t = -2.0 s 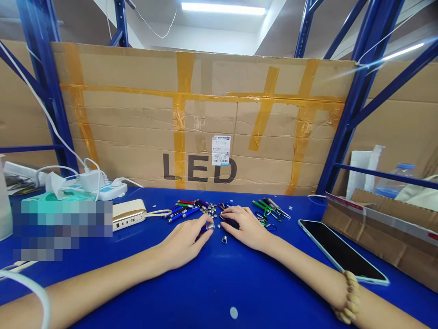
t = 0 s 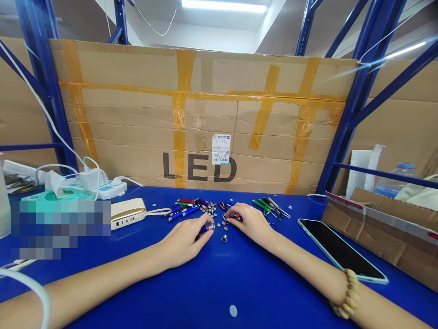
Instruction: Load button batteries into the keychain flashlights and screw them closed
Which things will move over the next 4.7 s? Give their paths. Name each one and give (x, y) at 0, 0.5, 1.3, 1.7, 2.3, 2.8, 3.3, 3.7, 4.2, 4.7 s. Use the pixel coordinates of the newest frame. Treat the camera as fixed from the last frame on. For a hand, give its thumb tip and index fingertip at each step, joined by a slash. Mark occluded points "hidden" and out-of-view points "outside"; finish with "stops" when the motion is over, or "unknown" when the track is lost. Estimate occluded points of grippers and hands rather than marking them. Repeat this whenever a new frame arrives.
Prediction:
blue keychain flashlight body: (209, 226) (209, 226) (210, 224) (211, 226) (212, 240) (210, 224) (211, 225) (213, 239) (211, 237) (210, 231)
silver flashlight end cap with ring: (224, 239) (224, 239) hidden hidden (218, 240) (216, 224) (217, 226) (220, 240) (217, 237) (217, 232)
small silver button battery: (224, 218) (217, 225) (215, 223) hidden hidden hidden hidden hidden hidden hidden
left hand: (212, 229)/(214, 227) (212, 229)/(215, 228) (211, 228)/(214, 228) (213, 229)/(215, 230) (210, 238)/(208, 247) (212, 227)/(218, 224) (212, 226)/(219, 226) (214, 243)/(214, 245) (212, 238)/(210, 244) (214, 234)/(217, 234)
right hand: (229, 219)/(227, 218) (218, 226)/(217, 225) (216, 223)/(217, 223) (215, 226)/(220, 228) (218, 241)/(222, 249) (216, 225)/(219, 232) (221, 227)/(218, 223) (223, 236)/(223, 240) (218, 234)/(217, 244) (216, 227)/(217, 238)

